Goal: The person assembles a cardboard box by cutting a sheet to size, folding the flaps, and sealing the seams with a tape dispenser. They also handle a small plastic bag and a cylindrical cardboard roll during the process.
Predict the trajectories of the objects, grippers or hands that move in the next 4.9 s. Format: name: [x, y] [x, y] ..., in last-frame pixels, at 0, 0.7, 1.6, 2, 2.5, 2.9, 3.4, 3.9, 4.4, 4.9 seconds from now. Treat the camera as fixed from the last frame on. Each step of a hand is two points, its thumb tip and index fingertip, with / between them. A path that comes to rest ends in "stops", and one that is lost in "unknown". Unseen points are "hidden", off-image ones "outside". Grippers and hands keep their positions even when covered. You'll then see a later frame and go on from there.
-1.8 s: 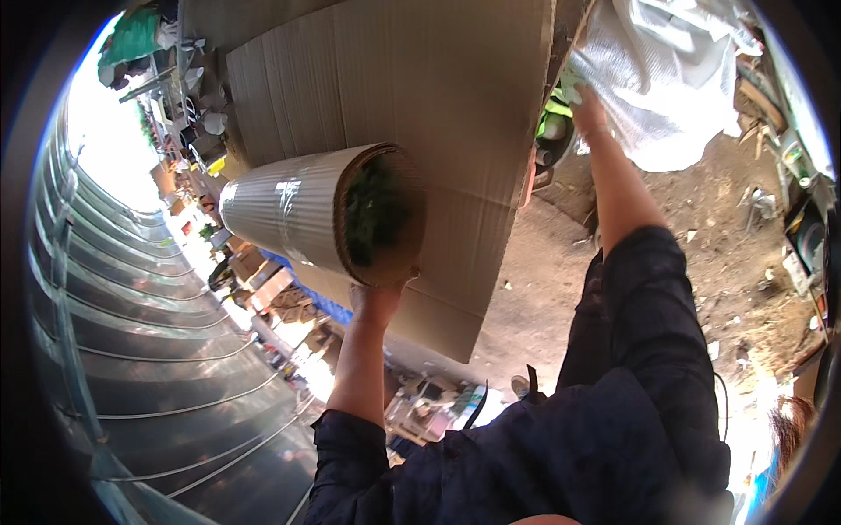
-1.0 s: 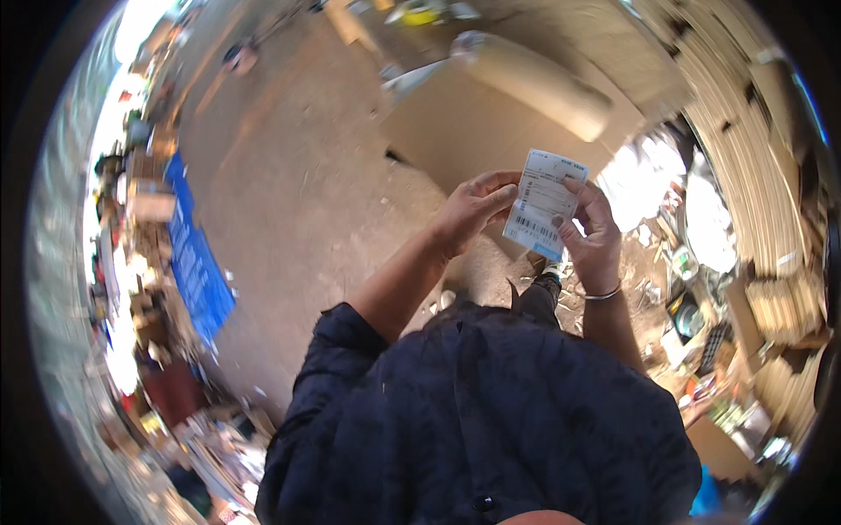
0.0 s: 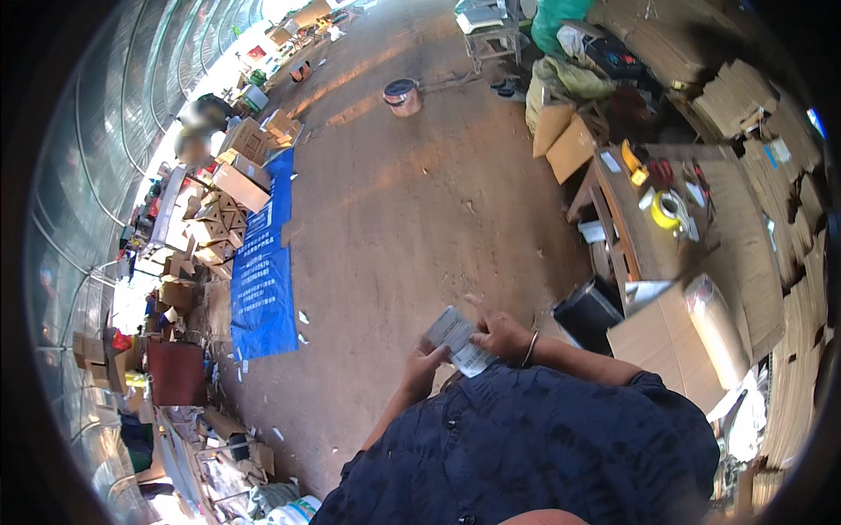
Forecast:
white shipping label: [461, 341] [427, 177] [572, 121] [612, 129] [665, 133] [710, 181] [692, 183] [692, 171] [690, 161] [707, 156]
left hand: [445, 346]/[443, 328] [430, 182]/[435, 171] [507, 72]/[512, 71] [528, 54]/[530, 55] [518, 74]/[516, 73] [568, 86]/[566, 88] [603, 81]/[602, 84] [690, 91]/[692, 95] [702, 88]/[705, 92] [720, 117]/[723, 125]
right hand: [473, 339]/[467, 297] [461, 192]/[460, 197] [575, 136]/[579, 138] [616, 136]/[621, 142] [664, 140]/[666, 143] [708, 191]/[707, 192] [689, 195]/[688, 203] [691, 183]/[690, 191] [689, 173]/[688, 180] [699, 168]/[696, 171]

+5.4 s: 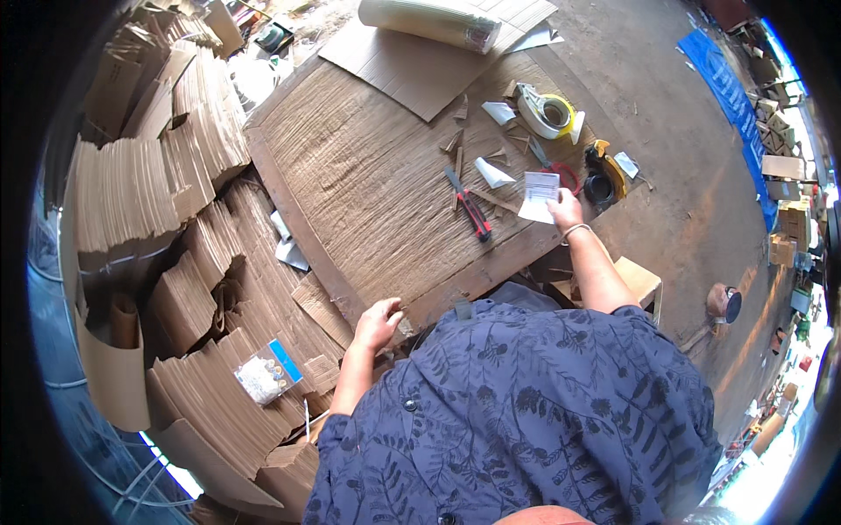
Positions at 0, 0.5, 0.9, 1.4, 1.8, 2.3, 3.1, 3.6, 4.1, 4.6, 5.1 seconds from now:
cylindrical cardboard roll: [428, 18] [428, 18] [426, 20] [435, 27] [446, 22] [404, 46] [364, 233] [370, 232] [361, 221] [373, 224] [388, 232]
white shipping label: [539, 197] [562, 170] stops
creased cardboard sheet: [427, 52] [427, 52] [427, 52] [427, 52] [437, 49] [405, 77] [368, 224] [364, 221] [380, 227] stops
left hand: [401, 313]/[397, 300] [431, 215]/[429, 207] [413, 152]/[410, 155] [391, 116]/[391, 125] [395, 98]/[398, 105] [384, 131]/[387, 131] [476, 291]/[486, 287] [406, 240]/[377, 200] [383, 225]/[362, 177] [387, 232]/[360, 188] [401, 240]/[367, 196]
right hand: [543, 201]/[550, 193] [563, 110]/[566, 100] [460, 26]/[476, 8] [460, 33]/[475, 9] [468, 29]/[480, 8] [448, 53]/[451, 21] [426, 203]/[382, 178] [440, 197]/[429, 167] [492, 288]/[502, 291] [507, 264]/[509, 264] [476, 237]/[476, 227]

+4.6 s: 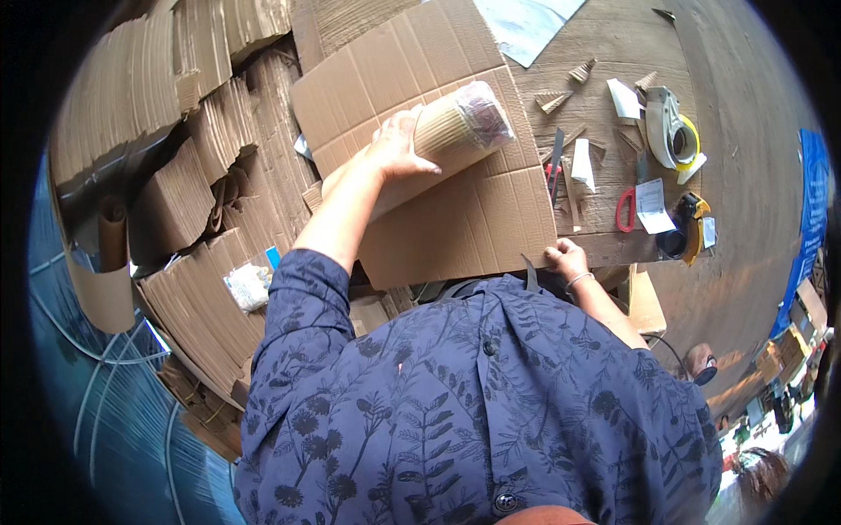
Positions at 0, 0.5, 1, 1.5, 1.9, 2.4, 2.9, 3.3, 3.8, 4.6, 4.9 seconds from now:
cylindrical cardboard roll: [418, 151] [435, 166] [437, 166] [455, 156] [456, 151] [453, 150] [433, 164] [433, 156] [438, 126] [449, 125] [439, 132]
creased cardboard sheet: [427, 151] [423, 154] [423, 154] [423, 154] [423, 154] [423, 154] [423, 154] [423, 154] [441, 145] [444, 156] [451, 153]
left hand: [432, 171]/[418, 106] [445, 188]/[422, 119] [468, 184]/[447, 113] [478, 177]/[467, 103] [482, 171]/[473, 99] [474, 170]/[467, 98] [492, 160]/[481, 105] [523, 156]/[501, 87] [360, 217]/[353, 215] [379, 229]/[370, 225] [384, 231]/[373, 224]
right hand: [544, 249]/[546, 249] [528, 215]/[532, 200] [498, 179]/[489, 154] [510, 167]/[502, 153] [512, 163]/[505, 151] [508, 162]/[500, 151] [522, 160]/[515, 150] [534, 164]/[517, 114] [517, 149]/[501, 81] [527, 144]/[501, 78] [516, 152]/[500, 86]

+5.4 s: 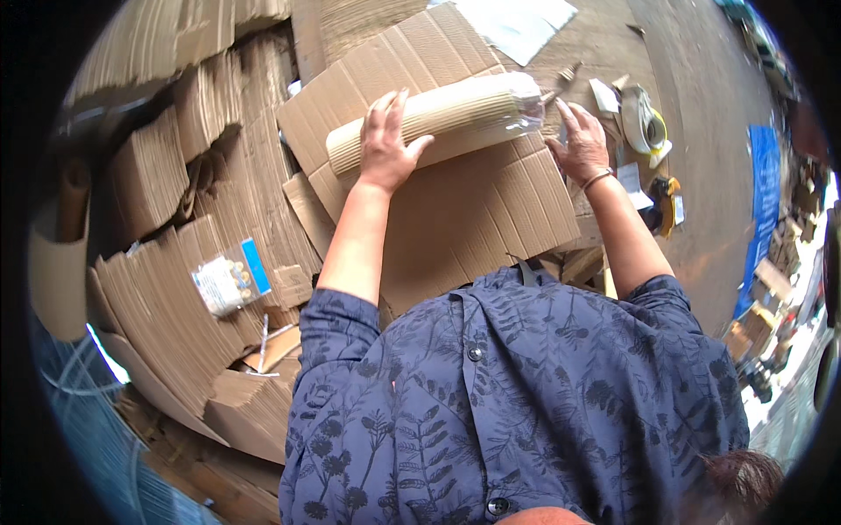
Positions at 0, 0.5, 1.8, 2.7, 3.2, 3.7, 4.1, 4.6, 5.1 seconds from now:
cylindrical cardboard roll: [436, 125] [427, 132] [426, 139] [426, 133] [430, 131] [438, 127] [437, 130] [439, 131] [435, 140]
red and black utility knife: [560, 149] [560, 149] [573, 166] [595, 157] [612, 113] [581, 112] [495, 82] [506, 86] [501, 91]
left hand: [428, 140]/[405, 95] [468, 151]/[459, 91] [470, 157]/[454, 96] [446, 160]/[422, 112] [424, 163]/[400, 132] [380, 194]/[350, 193] [401, 206]/[382, 198] [376, 201]/[369, 203] [373, 198]/[367, 200]
right hand: [548, 142]/[558, 104] [560, 177]/[567, 173] [563, 160]/[573, 156] [578, 170]/[577, 160] [619, 129]/[619, 113] [567, 126]/[567, 106] [499, 107]/[502, 75] [503, 109]/[517, 80] [496, 113]/[514, 77]

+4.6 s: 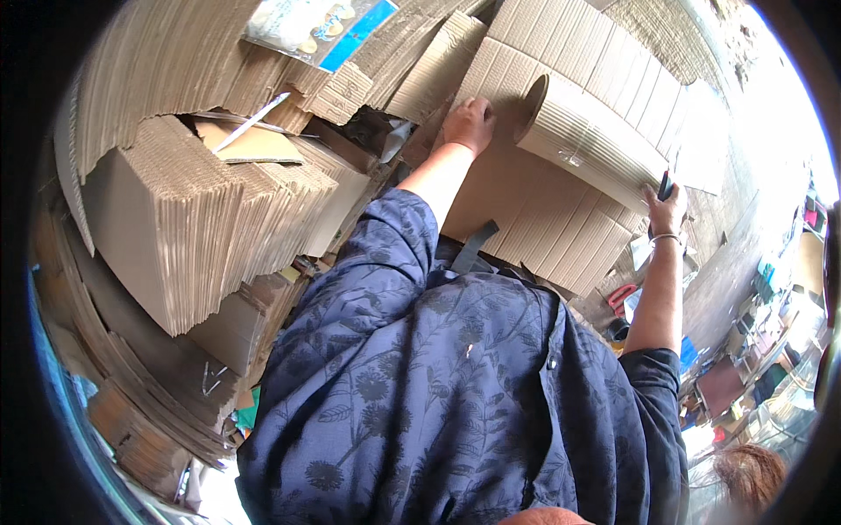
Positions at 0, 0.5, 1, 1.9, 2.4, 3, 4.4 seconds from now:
left hand: [492, 116]/[485, 110] [491, 110]/[483, 105] [490, 110]/[483, 105] [499, 94]/[490, 81] [513, 61]/[505, 46] [530, 28]/[520, 10] [498, 98]/[495, 76]

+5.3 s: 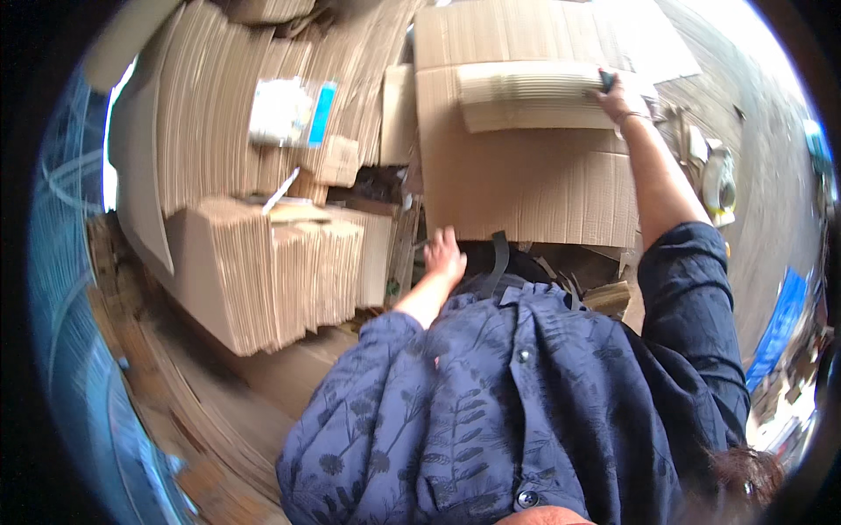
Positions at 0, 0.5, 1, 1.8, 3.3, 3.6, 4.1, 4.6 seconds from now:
cylindrical cardboard roll: [545, 97] [557, 24] stops
creased cardboard sheet: [526, 131] [524, 124] [525, 127] [530, 124] [523, 131] [502, 121] stops
red and black utility knife: [607, 81] [580, 200] [584, 233] [598, 247] [533, 47] [480, 49] [471, 41] [465, 37]
left hand: [460, 255]/[448, 229] [433, 117]/[405, 101] [434, 103]/[396, 90] [482, 119]/[453, 117] [462, 240]/[452, 239] [446, 170]/[423, 147] [456, 157]/[432, 135] [456, 156]/[433, 135]
right hand: [590, 92]/[609, 76] [568, 225]/[585, 207] [569, 252]/[590, 239] [587, 270]/[600, 247] [532, 59]/[536, 48] [470, 45]/[469, 29] [457, 38]/[457, 19] [453, 35]/[446, 19]

